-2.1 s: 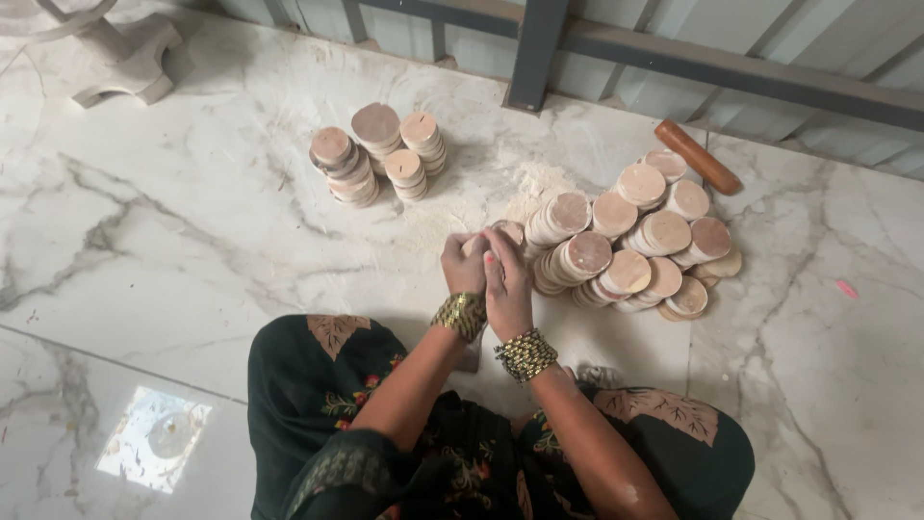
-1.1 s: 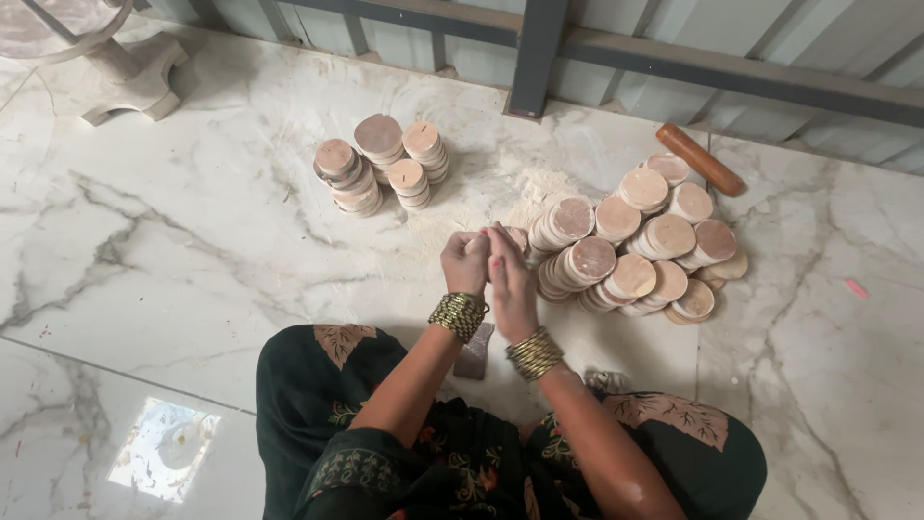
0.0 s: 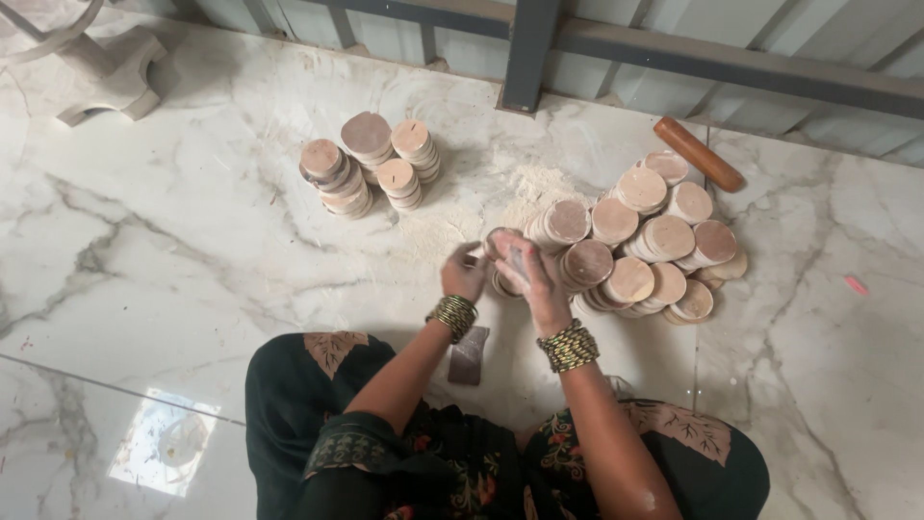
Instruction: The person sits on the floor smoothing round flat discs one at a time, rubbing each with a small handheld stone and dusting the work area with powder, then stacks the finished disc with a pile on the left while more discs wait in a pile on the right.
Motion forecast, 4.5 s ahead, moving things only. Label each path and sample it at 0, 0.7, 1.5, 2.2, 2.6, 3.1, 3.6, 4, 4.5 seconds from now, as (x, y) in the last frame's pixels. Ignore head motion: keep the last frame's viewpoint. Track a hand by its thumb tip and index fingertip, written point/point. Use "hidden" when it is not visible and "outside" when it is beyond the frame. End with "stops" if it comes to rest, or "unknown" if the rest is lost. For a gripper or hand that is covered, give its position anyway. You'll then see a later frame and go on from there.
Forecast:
grey sanding piece: (515, 260) (497, 271) hidden hidden hidden hidden (528, 243) (538, 254) (524, 259)
round flat disc with dark notch: (396, 175) (395, 173) (489, 281) hidden hidden (461, 269) (481, 253) (505, 240) (505, 241)
left hand: (490, 252)/(480, 237) (417, 181)/(375, 168) (498, 277)/(500, 269) (469, 247)/(473, 244) (477, 245)/(478, 244) (462, 263)/(458, 252) (467, 241)/(472, 236) (490, 240)/(492, 223) (445, 187)/(437, 165)
right hand: (534, 244)/(503, 235) (505, 255)/(481, 254) (509, 243)/(494, 236) (496, 260)/(486, 242) (495, 258)/(487, 242) (485, 258)/(468, 244) (547, 236)/(525, 215) (559, 244)/(531, 221) (540, 250)/(516, 234)

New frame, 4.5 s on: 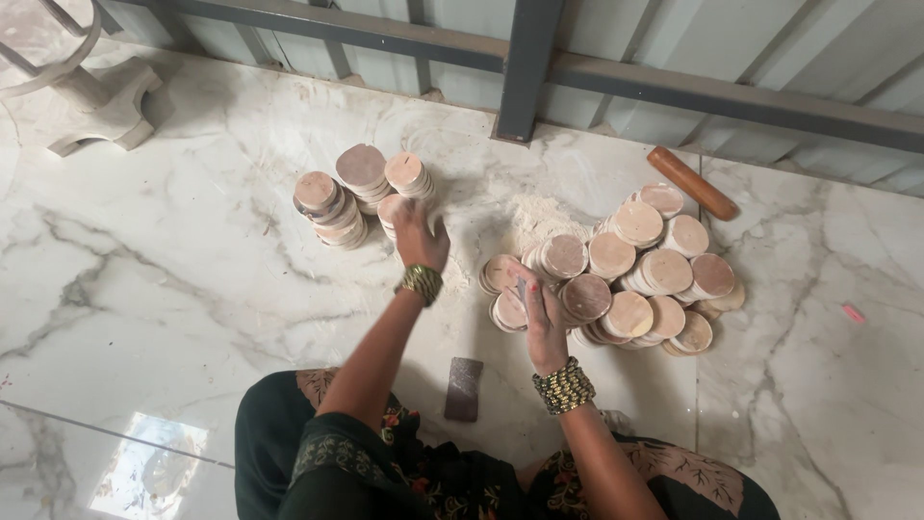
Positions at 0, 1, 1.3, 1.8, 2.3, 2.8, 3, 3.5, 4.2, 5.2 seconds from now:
grey sanding piece: (521, 290) hidden hidden hidden hidden (488, 230) (495, 231) (515, 231) (507, 270) (490, 251)
peach flat disc with dark notch: (404, 169) (470, 217) (452, 224) hidden hidden hidden (484, 264) (499, 269) (486, 250) (486, 237)
left hand: (441, 215)/(432, 193) (495, 230)/(469, 207) (465, 206)/(465, 206) (465, 214)/(469, 219) (474, 218)/(474, 226) (484, 227)/(480, 232) (498, 250)/(481, 227) (487, 239)/(515, 219) (467, 223)/(484, 215) (474, 216)/(484, 234)
right hand: (537, 282)/(512, 264) (527, 245)/(523, 217) (476, 224)/(474, 198) (469, 226)/(470, 202) (472, 243)/(482, 216) (502, 230)/(487, 218) (515, 236)/(506, 221) (516, 244)/(526, 213) (484, 274)/(489, 240) (502, 292)/(495, 249)

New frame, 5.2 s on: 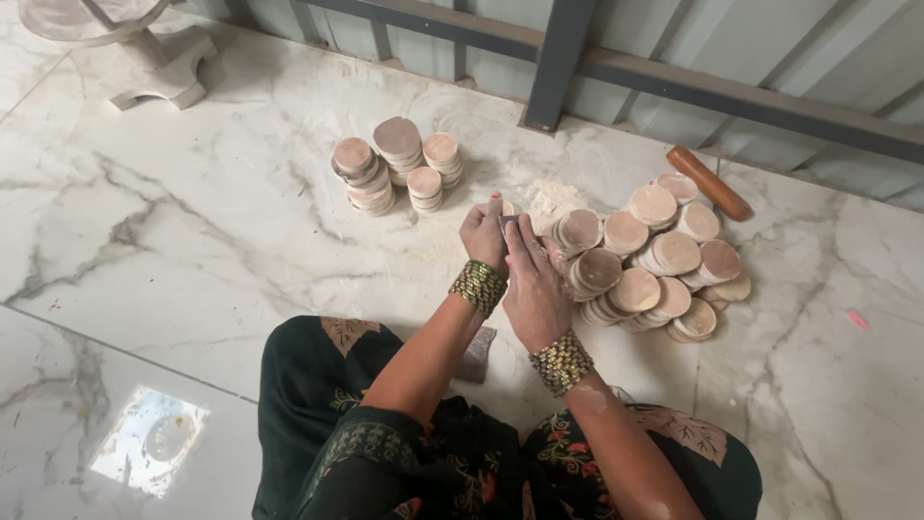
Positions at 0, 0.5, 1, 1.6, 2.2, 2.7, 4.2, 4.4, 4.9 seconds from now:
grey sanding piece: (510, 221) (520, 207) (527, 210) (523, 213) (546, 222) (581, 223) (572, 254) (574, 255) (559, 264)
peach flat disc with dark notch: (507, 211) (518, 234) (518, 235) (518, 203) (538, 245) (526, 240) (533, 283) stops
pinkish round flat disc: (424, 181) (424, 181) (424, 181) (424, 181) (424, 181) (424, 181) (419, 182) (418, 189) (412, 230)
left hand: (496, 195)/(504, 213) (509, 205)/(516, 212) (511, 199)/(514, 206) (504, 193)/(508, 209) (524, 215)/(529, 220) (520, 233)/(523, 221) (443, 204)/(430, 178) (439, 205)/(427, 185) (424, 213)/(429, 226)
right hand: (518, 261)/(515, 219) (534, 247)/(526, 206) (540, 248)/(534, 208) (537, 254)/(534, 212) (570, 227)/(551, 210) (601, 223)/(586, 204) (591, 250)/(580, 237) (591, 253)/(580, 240) (569, 263)/(560, 249)

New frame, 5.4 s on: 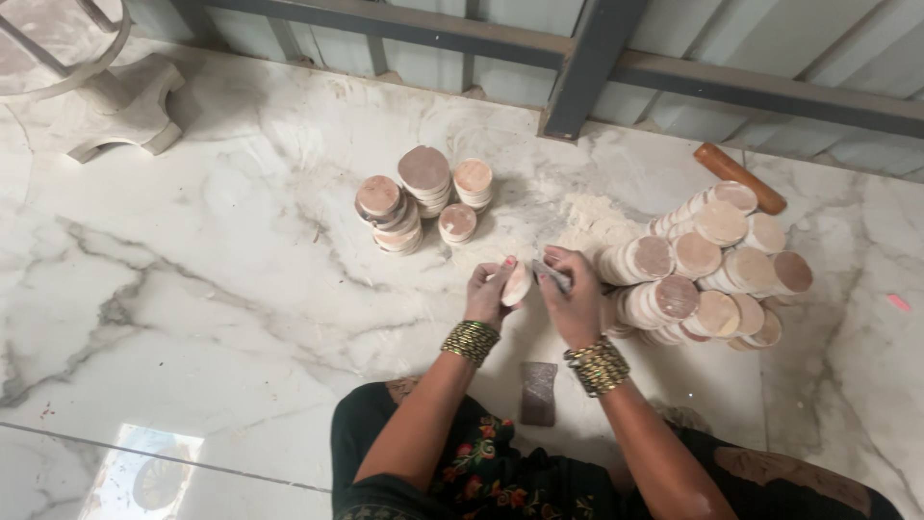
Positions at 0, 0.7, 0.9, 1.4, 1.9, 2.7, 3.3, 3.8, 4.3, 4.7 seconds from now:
grey sanding piece: (553, 276) hidden hidden hidden hidden hidden hidden hidden (665, 275) (666, 284)
pinkish round flat disc: (515, 283) hidden hidden hidden hidden hidden (477, 274) (509, 278) (538, 282) (577, 275)
left hand: (508, 260)/(504, 270) (484, 262)/(490, 263) (484, 262)/(489, 262) (492, 270)/(498, 269) (475, 264)/(472, 270) (472, 262)/(471, 272) (480, 270)/(489, 292) (502, 284)/(509, 293) (511, 257)/(517, 254) (556, 262)/(552, 255)
right hand: (544, 279)/(553, 272) (473, 267)/(475, 248) (469, 270)/(468, 249) (483, 253)/(470, 247) (480, 250)/(471, 237) (472, 276)/(479, 251) (491, 271)/(487, 261) (490, 277)/(483, 264) (686, 260)/(648, 248) (689, 268)/(651, 256)

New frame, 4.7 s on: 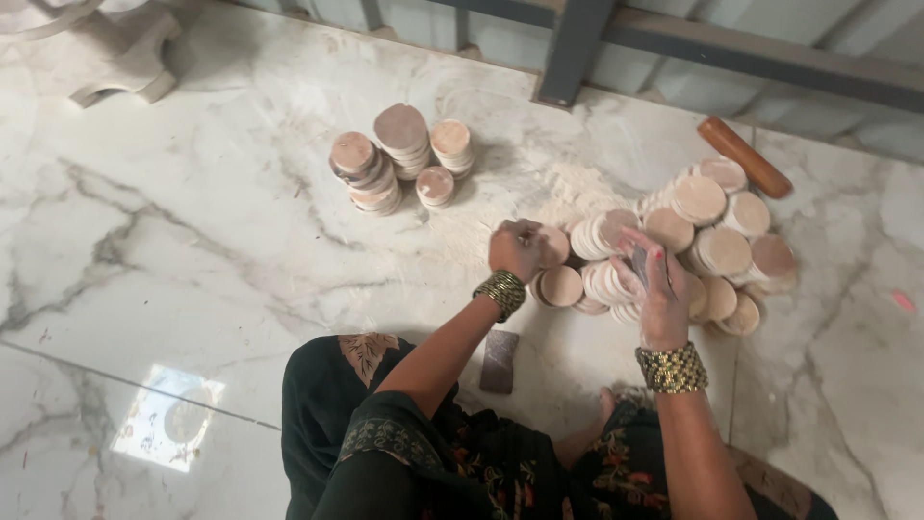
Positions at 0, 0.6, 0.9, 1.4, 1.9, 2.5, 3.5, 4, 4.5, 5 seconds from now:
grey sanding piece: (640, 263) (638, 261) (629, 262) hidden hidden hidden (548, 253) hidden hidden hidden
pale peach flat disc: (450, 137) (449, 141) (467, 156) (559, 250) hidden hidden (533, 267) (542, 257) stops
left hand: (542, 236)/(539, 229) (452, 150)/(454, 113) (476, 174)/(453, 137) (569, 235)/(561, 232) (541, 242)/(538, 243) (532, 247)/(529, 245) (527, 240)/(513, 231) (526, 219)/(534, 216) (540, 231)/(540, 229) (531, 228)/(528, 226)
right hand: (662, 247)/(629, 233) (666, 247)/(632, 234) (651, 251)/(618, 236) (575, 249)/(581, 211) (561, 243)/(542, 216) (550, 234)/(523, 223) (567, 233)/(527, 222) (574, 230)/(554, 205) (573, 232)/(544, 209) (573, 237)/(545, 213)

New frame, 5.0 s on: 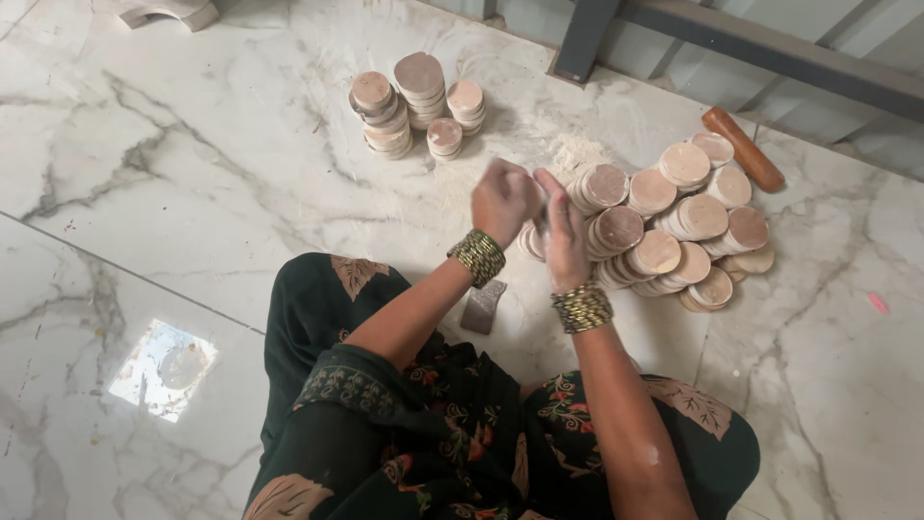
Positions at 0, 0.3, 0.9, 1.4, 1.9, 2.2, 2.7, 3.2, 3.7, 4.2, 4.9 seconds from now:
grey sanding piece: hidden (548, 200) (539, 218) (643, 218) (637, 219) (613, 220) (542, 229) (543, 228) (543, 226) hidden hidden
pale peach flat disc: (531, 195) (534, 208) (528, 239) (527, 239) (545, 240) (547, 240) hidden hidden hidden hidden hidden
mottled brown flat disc: (445, 134) (445, 134) (445, 134) (445, 134) (445, 134) (445, 134) (441, 133) (440, 135) (437, 140) (526, 204) (512, 179)
left hand: (527, 184)/(524, 183) (534, 200)/(533, 196) (523, 220)/(528, 217) (514, 230)/(509, 217) (530, 233)/(521, 234) (483, 187)/(479, 183) (443, 153)/(416, 115) (440, 147)/(417, 116) (449, 137)/(409, 128) (527, 209)/(525, 189) (530, 173)/(534, 161)
right hand: (563, 192)/(542, 172) (566, 193)/(542, 177) (555, 215)/(532, 198) (692, 206)/(649, 178) (684, 206)/(642, 179) (654, 207)/(616, 183) (564, 209)/(529, 197) (565, 209)/(532, 197) (565, 206)/(532, 193) (563, 185)/(555, 163) (541, 149)/(547, 115)

